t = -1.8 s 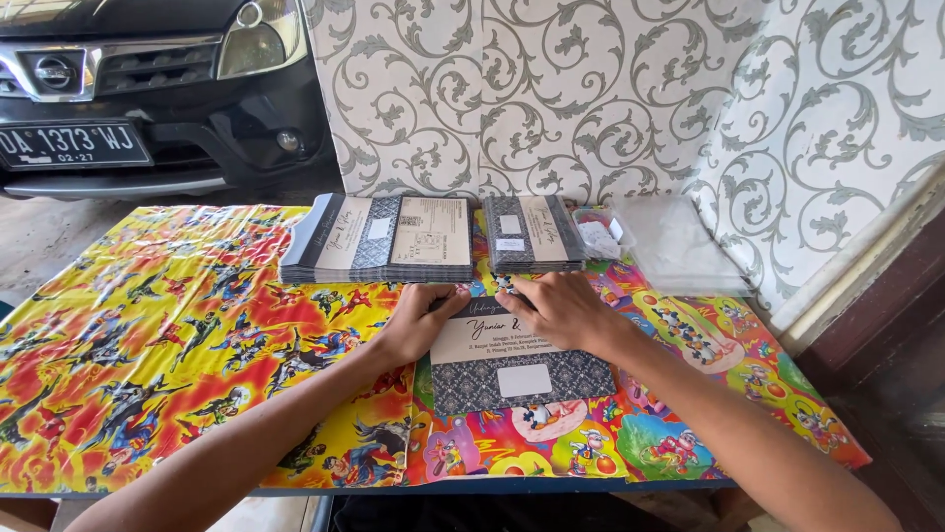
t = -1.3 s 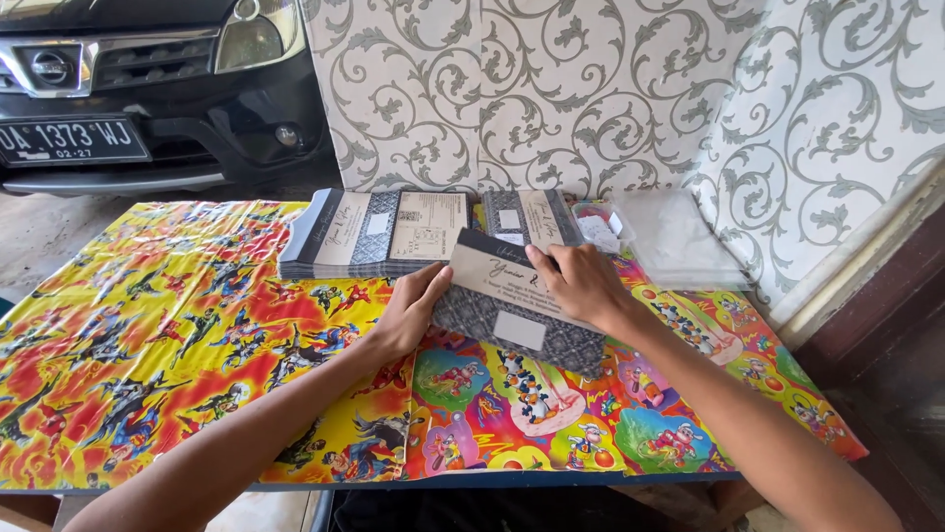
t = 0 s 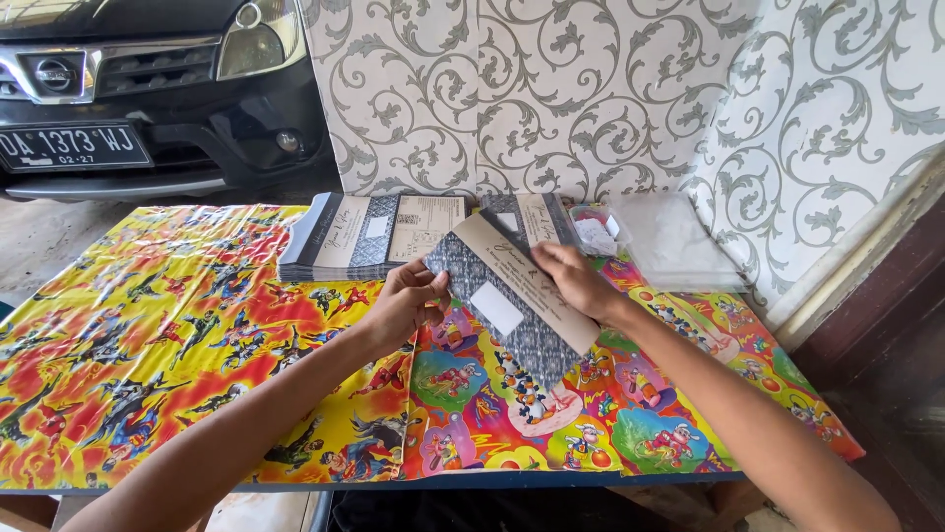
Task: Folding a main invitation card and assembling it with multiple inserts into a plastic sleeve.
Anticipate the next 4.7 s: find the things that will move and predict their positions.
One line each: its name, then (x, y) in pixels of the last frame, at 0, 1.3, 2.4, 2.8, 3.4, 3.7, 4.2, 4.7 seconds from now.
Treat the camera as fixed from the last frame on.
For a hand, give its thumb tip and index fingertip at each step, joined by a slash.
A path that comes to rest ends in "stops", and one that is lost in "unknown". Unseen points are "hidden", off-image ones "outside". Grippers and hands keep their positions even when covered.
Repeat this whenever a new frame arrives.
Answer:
navy and cream folded invitation card: (515, 296) (499, 282) (512, 293) (512, 297) (535, 307) (532, 310) (529, 311) (534, 331)
left hand: (444, 273)/(440, 285) (480, 323)/(470, 328) (445, 269)/(453, 295) (440, 263)/(434, 284) (473, 316)/(452, 320) (470, 309)/(443, 316) (470, 309)/(441, 315) (458, 287)/(448, 264)
right hand: (526, 252)/(516, 268) (512, 259)/(491, 273) (533, 252)/(529, 283) (536, 252)/(533, 283) (537, 253)/(556, 290) (519, 245)/(519, 280) (525, 262)/(549, 306) (516, 279)/(544, 308)

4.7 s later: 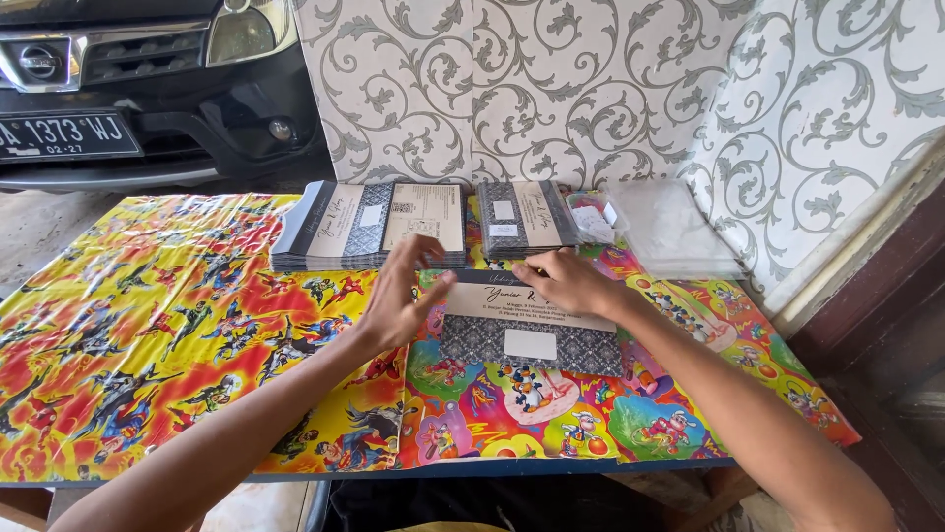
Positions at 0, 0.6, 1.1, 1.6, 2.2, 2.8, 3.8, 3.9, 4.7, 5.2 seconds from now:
navy and cream folded invitation card: (532, 321) (528, 328) (529, 325) (525, 331) (523, 336) (526, 338) (508, 325) (506, 328) (504, 345) (506, 347)
left hand: (455, 277)/(444, 253) (497, 385)/(498, 274) (494, 379)/(495, 274) (492, 343)/(489, 295) (474, 297)/(470, 282) (485, 310)/(475, 279) (499, 330)/(478, 259) (499, 334)/(475, 267) (506, 338)/(474, 302) (502, 341)/(476, 307)
right hand: (513, 269)/(542, 298) (507, 272)/(542, 305) (512, 277)/(559, 298) (511, 282)/(541, 299) (502, 278)/(543, 308) (495, 280)/(541, 306) (502, 268)/(536, 293) (502, 269)/(533, 293) (492, 282)/(528, 309) (494, 290)/(533, 317)

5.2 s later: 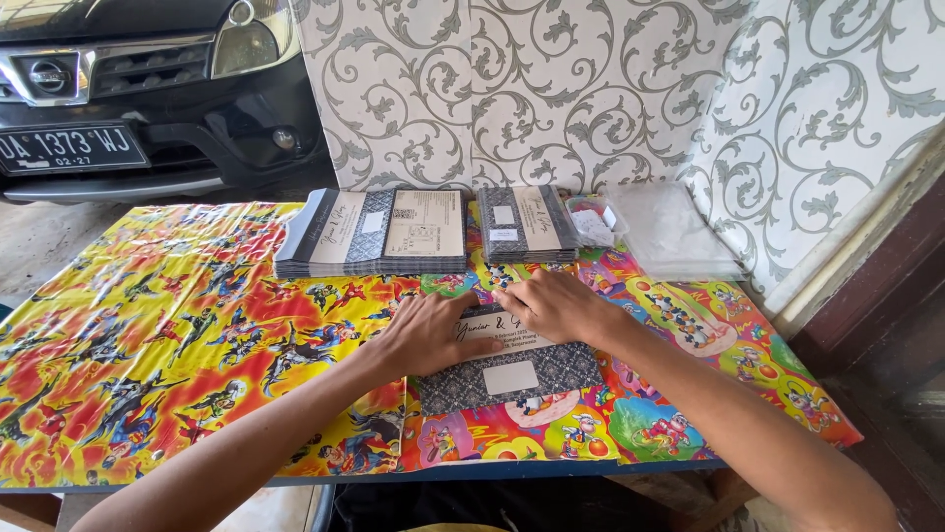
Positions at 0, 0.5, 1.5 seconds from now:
navy and cream folded invitation card: (506, 352) (523, 336) (525, 335)
left hand: (502, 345)/(476, 313) (481, 312)/(483, 291) (483, 328)/(485, 306)
right hand: (494, 295)/(533, 321) (523, 277)/(538, 290) (636, 270)/(631, 266)

